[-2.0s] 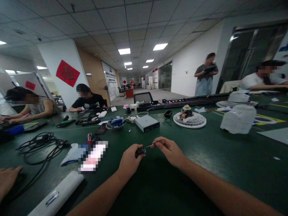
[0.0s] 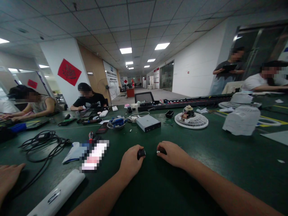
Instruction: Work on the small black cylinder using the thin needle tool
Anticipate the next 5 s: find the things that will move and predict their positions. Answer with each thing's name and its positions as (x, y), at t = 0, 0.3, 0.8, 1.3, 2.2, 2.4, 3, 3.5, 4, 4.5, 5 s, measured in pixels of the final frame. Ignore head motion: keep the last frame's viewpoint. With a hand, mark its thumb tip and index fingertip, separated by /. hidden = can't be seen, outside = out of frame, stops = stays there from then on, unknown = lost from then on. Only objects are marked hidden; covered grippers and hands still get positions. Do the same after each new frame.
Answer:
small black cylinder: (141, 154) (144, 155) (145, 157) (145, 159) (146, 159) (146, 160) (145, 157) (146, 160) (145, 158) (142, 154) (140, 152)
thin needle tool with red handle: (162, 150) (159, 153) (164, 150) (165, 150) (164, 152) (164, 152) (164, 150) (164, 151) (165, 151) (170, 146) (159, 150)
small metal insert: (158, 152) (151, 156) (150, 157) (150, 157) (151, 159) (150, 159) (150, 157) (150, 160) (149, 157) (147, 152) (144, 150)
left hand: (143, 156)/(144, 150) (146, 160)/(148, 154) (150, 163)/(151, 155) (151, 164)/(151, 155) (150, 164)/(152, 153) (149, 164)/(152, 154) (151, 164)/(150, 152) (150, 164)/(152, 156) (150, 163)/(151, 154) (146, 157)/(146, 150) (144, 155)/(144, 148)
right hand: (160, 154)/(158, 152) (155, 156)/(153, 155) (154, 157)/(151, 158) (153, 158)/(151, 157) (154, 161)/(153, 156) (154, 161)/(153, 157) (154, 158)/(153, 158) (154, 161)/(155, 158) (154, 157)/(155, 156) (168, 138)/(165, 148) (155, 153)/(154, 150)

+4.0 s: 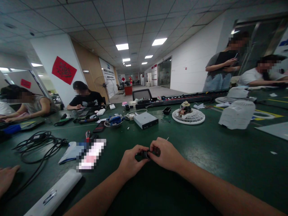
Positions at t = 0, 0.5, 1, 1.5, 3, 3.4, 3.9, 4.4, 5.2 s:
small black cylinder: (142, 155) (140, 151) (137, 149) (139, 151) (135, 148) (144, 152) (145, 153) (147, 156) (138, 150)
thin needle tool with red handle: (162, 147) (166, 142) (155, 147) (154, 149) (155, 148) (155, 141) (154, 143) stops
small metal insert: (146, 154) (144, 149) (142, 147) (143, 151) hidden hidden hidden hidden (142, 149)
left hand: (148, 159)/(148, 150) (143, 154)/(143, 147) (141, 152)/(141, 145) (140, 154)/(143, 147) (136, 150)/(136, 142) (146, 157)/(149, 148) (147, 158)/(149, 149) (148, 160)/(152, 153) (141, 153)/(141, 147)
right hand: (151, 153)/(152, 153) (164, 134)/(162, 145) (152, 149)/(151, 147) (154, 150)/(152, 151) (156, 162)/(159, 156) (151, 151)/(153, 150) (151, 151)/(157, 152) (150, 156)/(155, 151) (155, 145)/(153, 145)

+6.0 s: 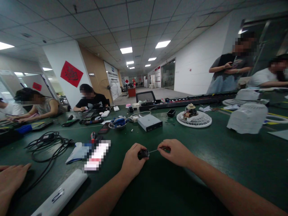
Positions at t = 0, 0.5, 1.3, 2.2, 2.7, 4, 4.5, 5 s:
thin needle tool with red handle: (160, 149) (161, 148) (161, 145) (156, 149) (156, 147) (159, 143) (160, 147) (159, 148)
small metal insert: (148, 153) (148, 153) (154, 154) (151, 154) (153, 157) (148, 152) stops
left hand: (146, 158)/(147, 152) (146, 158)/(148, 152) (142, 155)/(143, 149) (150, 161)/(152, 151) (152, 162)/(154, 153) (146, 156)/(147, 148) (144, 156)/(145, 149) (145, 158)/(147, 150)
right hand: (159, 149)/(157, 151) (160, 149)/(159, 150) (159, 147)/(163, 151) (154, 154)/(156, 155) (154, 156)/(157, 155) (157, 145)/(157, 149) (160, 150)/(155, 147) (158, 148)/(157, 151)

